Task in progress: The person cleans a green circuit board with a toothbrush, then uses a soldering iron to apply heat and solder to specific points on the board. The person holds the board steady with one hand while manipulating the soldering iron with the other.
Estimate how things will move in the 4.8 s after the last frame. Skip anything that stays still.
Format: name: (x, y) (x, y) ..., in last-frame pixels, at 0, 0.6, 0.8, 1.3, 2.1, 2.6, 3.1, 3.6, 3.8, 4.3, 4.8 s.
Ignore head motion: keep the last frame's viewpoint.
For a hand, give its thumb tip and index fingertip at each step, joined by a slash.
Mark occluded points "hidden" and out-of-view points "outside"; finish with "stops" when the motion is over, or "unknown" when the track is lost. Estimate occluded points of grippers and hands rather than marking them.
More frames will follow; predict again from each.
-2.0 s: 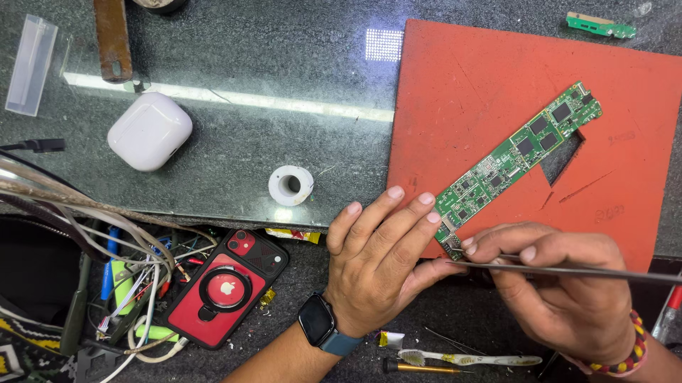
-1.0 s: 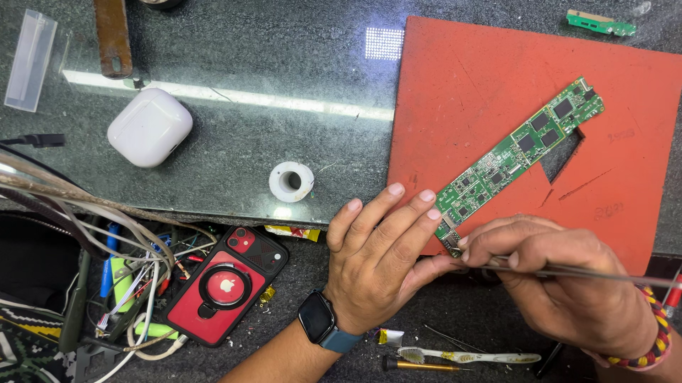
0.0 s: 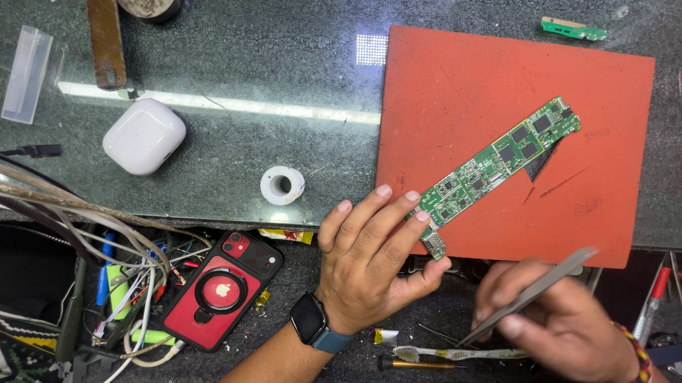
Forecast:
green circuit board: (494, 165) (497, 170) (496, 171) (510, 174) (501, 171) (508, 173) (506, 173) stops
metal tweezers: (530, 295) (490, 363) stops
white and yellow toothbrush: (460, 354) (459, 359) (461, 358) (557, 303) (534, 233) (497, 259) (497, 242) (533, 225) (503, 243) (504, 246) (528, 232)
left hand: (446, 259)/(424, 216) (435, 253)/(426, 216) (434, 254)/(424, 217) (442, 256)/(429, 215) (439, 254)/(428, 219) (438, 252)/(420, 211) (439, 254)/(408, 207) (438, 252)/(412, 206) (436, 254)/(424, 217) (437, 254)/(426, 219) (437, 255)/(419, 216)
right hand: (503, 318)/(497, 297) (473, 375)/(469, 359) (482, 369)/(479, 361) (559, 321)/(547, 280) (536, 276)/(533, 234) (513, 295)/(502, 247) (519, 291)/(505, 251) (542, 263)/(539, 228) (527, 287)/(514, 245) (524, 285)/(517, 244) (538, 275)/(532, 231)

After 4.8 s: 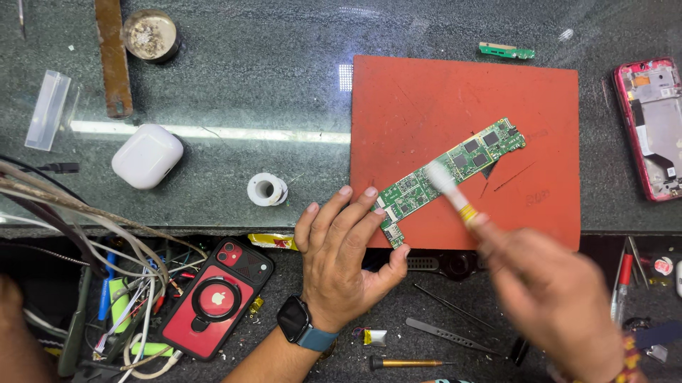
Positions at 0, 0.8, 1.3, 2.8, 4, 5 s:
green circuit board: (448, 170) (448, 172) (448, 171) (450, 171) (442, 182) (433, 184)
white and yellow toothbrush: (470, 216) (456, 240) (436, 233) (468, 227) (494, 220) (522, 215)
left hand: (403, 247)/(382, 212) (401, 246)/(377, 214) (402, 248)/(388, 220) (402, 247)/(394, 214) (376, 238)/(382, 208) (495, 289)/(488, 212)
right hand: (490, 258)/(480, 219) (482, 285)/(463, 244) (472, 282)/(453, 241) (489, 265)/(480, 228) (509, 258)/(502, 218) (537, 257)/(531, 218)

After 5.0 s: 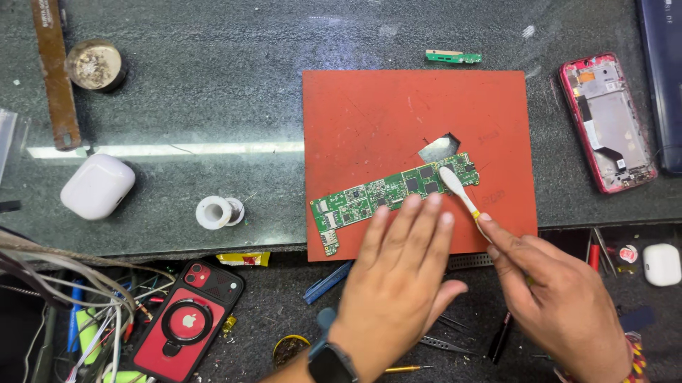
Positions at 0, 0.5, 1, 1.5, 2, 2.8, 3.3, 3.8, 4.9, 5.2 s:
green circuit board: (393, 191) (397, 193) (397, 193) (398, 190) (397, 191) (394, 190) (406, 215) stops
white and yellow toothbrush: (478, 217) (501, 224) (474, 212) (469, 208) (432, 225) (419, 228) (412, 332) (419, 337) stops
left hand: (458, 292)/(443, 216) (432, 252)/(445, 203) (432, 252)/(445, 203) (352, 240)/(330, 187) (342, 265)/(330, 193) (340, 262)/(327, 194) (294, 299)/(283, 243) outside (131, 345)/(101, 344) (195, 363)/(168, 364)
right hand: (496, 258)/(487, 219) (516, 259)/(504, 218) (499, 255)/(487, 218) (487, 251)/(475, 215) (462, 268)/(438, 222) (452, 274)/(426, 233) (442, 346)/(423, 316) (433, 334)/(412, 296) (428, 329)/(412, 292) (438, 350)/(434, 332)

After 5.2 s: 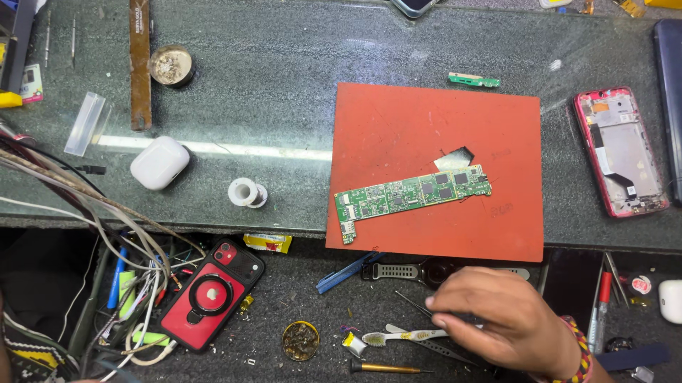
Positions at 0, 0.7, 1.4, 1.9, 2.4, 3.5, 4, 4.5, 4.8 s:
green circuit board: (411, 194) (411, 194) (410, 175) stops
black soldering iron: hidden (568, 300) (558, 251) (538, 239) (529, 247) stops
left hand: (230, 306)/(210, 300) (462, 336)/(486, 323) (413, 233)/(405, 196) (443, 260)/(425, 203) (418, 243)/(427, 205) (411, 239)/(427, 206) unknown
right hand: (441, 323)/(437, 304) (525, 297)/(576, 289) (528, 237)/(540, 232) (491, 218)/(509, 218) (482, 225)/(502, 225) (478, 227)/(498, 229) stops

